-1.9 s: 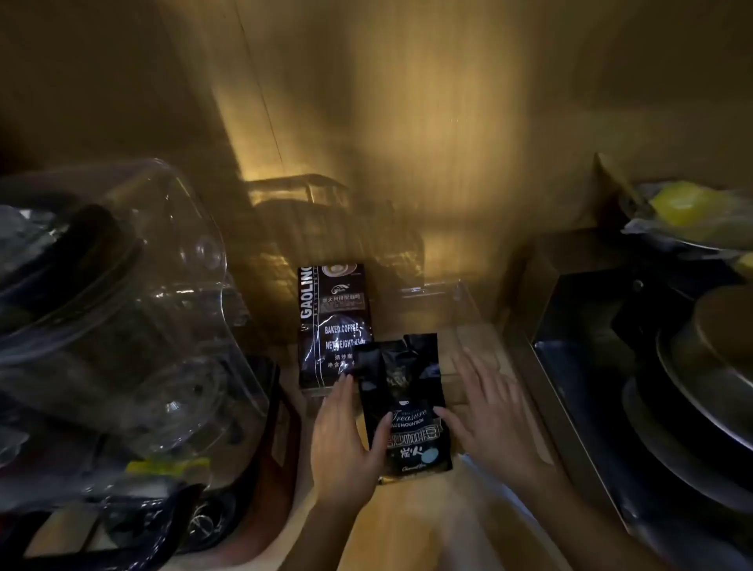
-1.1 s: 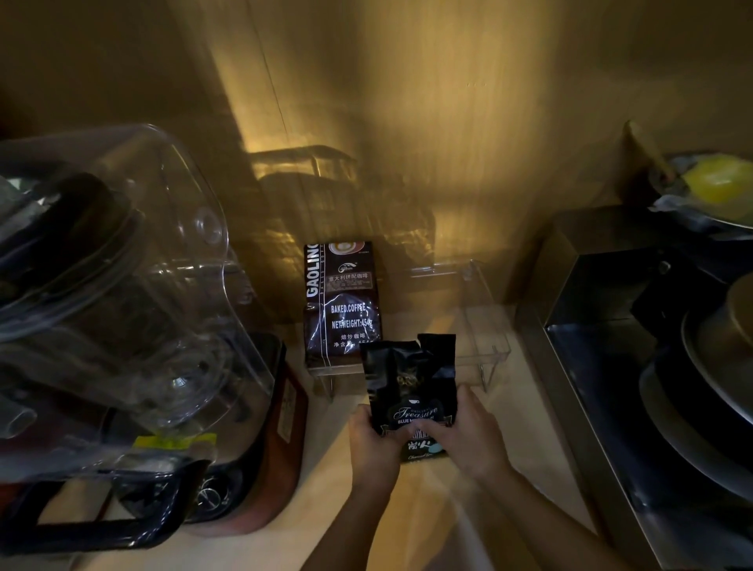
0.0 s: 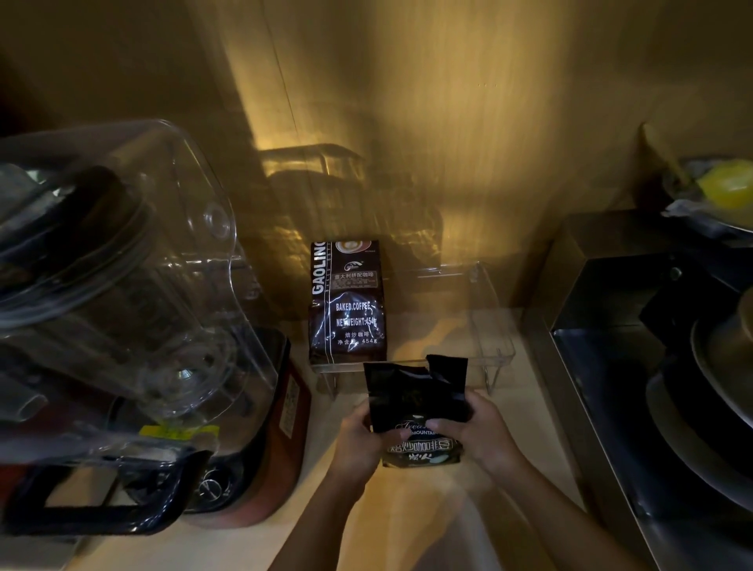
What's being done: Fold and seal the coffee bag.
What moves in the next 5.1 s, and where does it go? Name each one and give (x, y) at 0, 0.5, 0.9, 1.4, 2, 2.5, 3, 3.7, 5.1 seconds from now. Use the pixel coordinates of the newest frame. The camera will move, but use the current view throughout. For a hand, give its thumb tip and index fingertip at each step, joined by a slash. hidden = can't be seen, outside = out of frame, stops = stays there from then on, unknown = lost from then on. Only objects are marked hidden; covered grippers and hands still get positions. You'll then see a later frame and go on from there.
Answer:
black coffee bag: (418, 412) (420, 422) (422, 424) (423, 421) (422, 419) (420, 419) (423, 427) (418, 423) (412, 417)
left hand: (411, 432)/(400, 403) (423, 440)/(413, 412) (417, 431)/(415, 412) (415, 420)/(416, 404) (401, 407)/(411, 405) (395, 404)/(400, 402) (418, 421)/(415, 400) (414, 426)/(412, 408) (391, 407)/(381, 391)
right hand: (426, 425)/(432, 395) (419, 439)/(432, 391) (421, 427)/(428, 397) (423, 421)/(428, 405) (436, 404)/(430, 401) (459, 399)/(453, 396) (423, 389)/(426, 382) (432, 429)/(427, 402) (433, 404)/(445, 365)

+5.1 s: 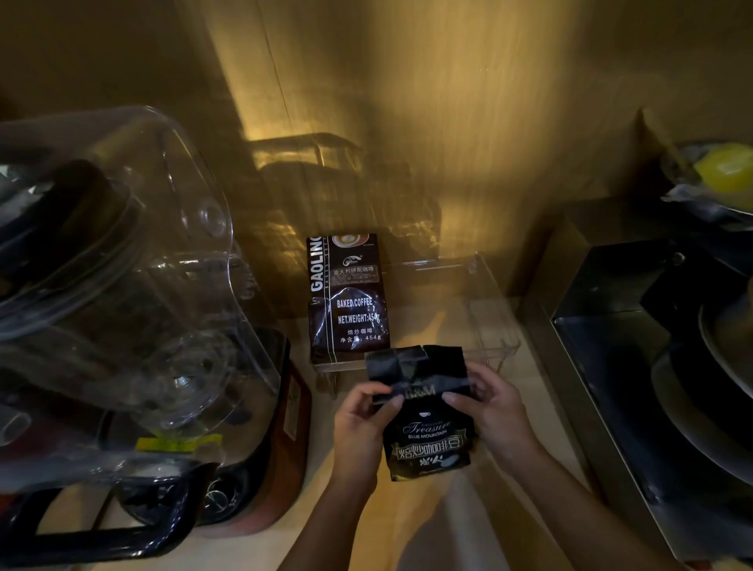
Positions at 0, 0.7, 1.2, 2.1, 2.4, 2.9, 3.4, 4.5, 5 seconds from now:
black coffee bag: (422, 413) (423, 412) (425, 420) (429, 429) (428, 434) (437, 434) (426, 436) stops
left hand: (399, 404)/(390, 389) (403, 405)/(402, 382) (399, 398)/(403, 390) (406, 400)/(410, 400) (400, 398)/(404, 399) (420, 408)/(425, 409) (376, 412)/(379, 415) stops
right hand: (443, 399)/(453, 359) (446, 392)/(446, 381) (449, 397)/(448, 387) (451, 389)/(448, 392) (450, 389)/(459, 394) (446, 399)/(442, 404) (443, 394)/(443, 400) (454, 392)/(455, 400) (466, 379)/(476, 393)

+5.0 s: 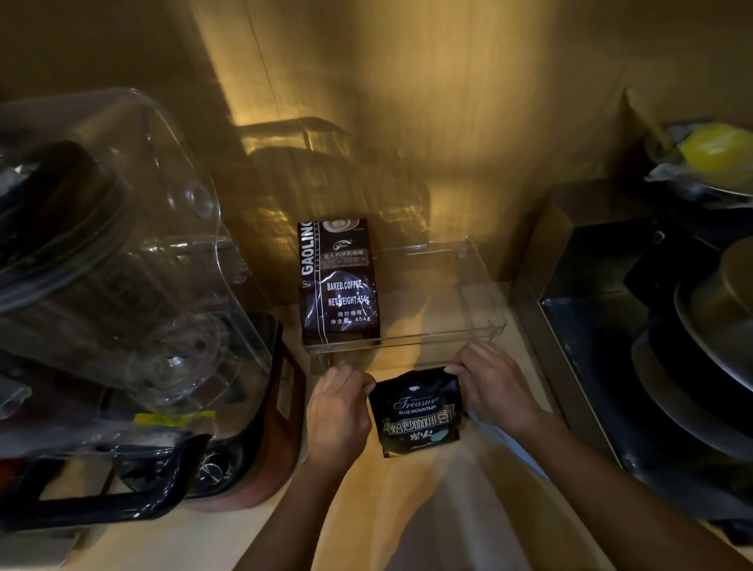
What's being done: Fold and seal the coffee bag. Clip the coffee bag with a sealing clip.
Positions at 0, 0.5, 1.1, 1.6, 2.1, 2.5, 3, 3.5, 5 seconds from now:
black coffee bag: (416, 412) (431, 413) (424, 417) (422, 420) (422, 418) (420, 419) (435, 422) stops
light blue sealing clip: (508, 445) (508, 445) (508, 445) (508, 445) (508, 445) (508, 445) (508, 445) (508, 445) (474, 391)
left hand: (364, 387)/(368, 392) (438, 384)/(443, 382) (405, 389)/(380, 396) (397, 388)/(389, 391) (402, 385)/(404, 384) (381, 386)/(386, 387) (432, 402)/(435, 395) (438, 381)/(429, 391) (447, 386)/(437, 387)
right hand: (452, 356)/(462, 371) (463, 370)/(464, 381) (465, 371)/(468, 378) (437, 394)/(434, 381) (446, 390)/(438, 383) (454, 382)/(445, 377) (455, 384)/(453, 384) (483, 396)/(483, 394) (469, 399)/(486, 393)

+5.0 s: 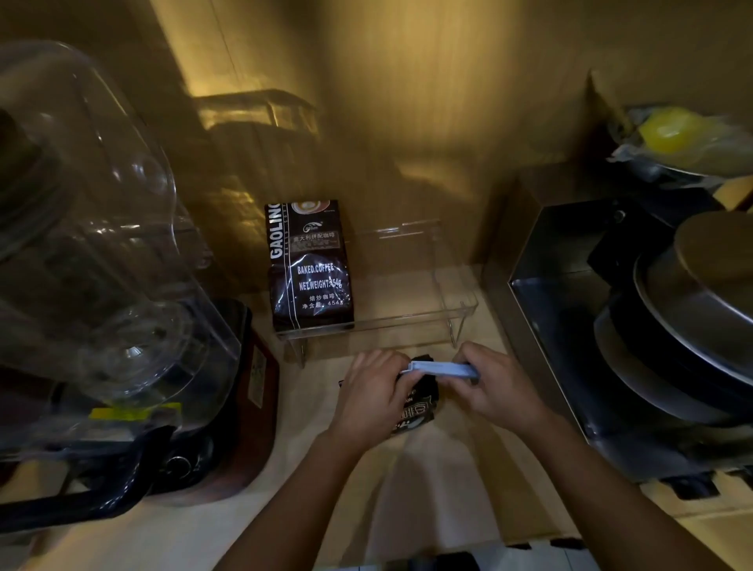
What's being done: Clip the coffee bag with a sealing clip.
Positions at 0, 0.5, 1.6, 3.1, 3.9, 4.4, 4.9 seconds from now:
black coffee bag: (412, 400) (406, 404) (409, 402) (410, 402) (405, 401) (399, 399) (396, 404)
light blue sealing clip: (447, 370) (448, 375) (462, 367) (423, 369) (417, 369) (400, 372) (385, 377)
left hand: (421, 366)/(411, 368) (411, 361)/(410, 378) (414, 355)/(413, 367) (408, 360)/(411, 364) (401, 367)/(408, 368) (406, 359)/(404, 364) (407, 361)/(410, 361)
right hand: (442, 378)/(459, 372) (457, 388)/(453, 374) (473, 378)/(473, 375) (430, 371)/(433, 360) (432, 372)/(431, 357) (417, 375)/(418, 363) (413, 381)/(413, 372)

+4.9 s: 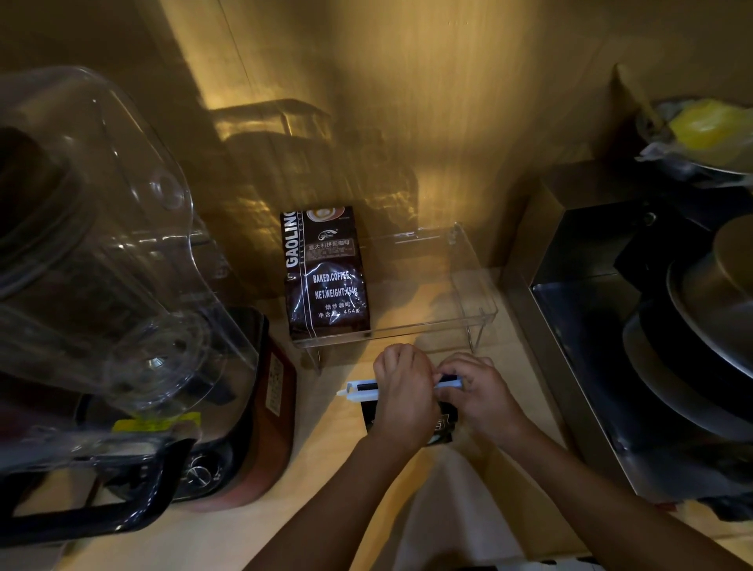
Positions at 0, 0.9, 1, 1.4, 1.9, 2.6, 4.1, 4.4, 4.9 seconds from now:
left hand: (425, 370)/(428, 370) (412, 368)/(413, 373) (405, 367)/(404, 375) (382, 375)/(383, 382) (382, 388)/(375, 370) (383, 386)/(377, 373) (384, 396)/(377, 386) stops
right hand: (431, 391)/(431, 383) (435, 384)/(435, 374) (435, 383)/(436, 373) (436, 382)/(437, 372) (435, 384)/(436, 375) (415, 385)/(416, 368) (397, 395)/(398, 376) (400, 392)/(403, 383) (396, 397)/(401, 374)

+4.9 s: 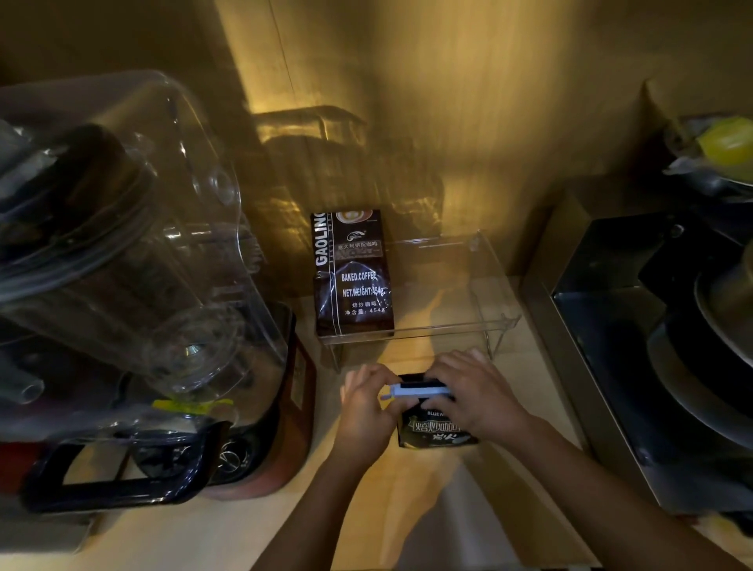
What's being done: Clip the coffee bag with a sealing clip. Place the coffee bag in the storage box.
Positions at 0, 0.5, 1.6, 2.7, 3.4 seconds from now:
black coffee bag: (434, 414) (439, 406) (466, 252) (431, 214) (447, 206)
light blue sealing clip: (435, 391) (436, 381) (461, 216) (426, 175) (440, 151)
left hand: (411, 393)/(402, 384) (432, 448)/(410, 386) (442, 296)/(420, 239) (426, 222)/(389, 219) (462, 152)/(416, 109)
right hand: (419, 396)/(423, 374) (452, 441)/(454, 374) (471, 295)/(482, 236) (446, 251)/(459, 232) (472, 191)/(477, 173)

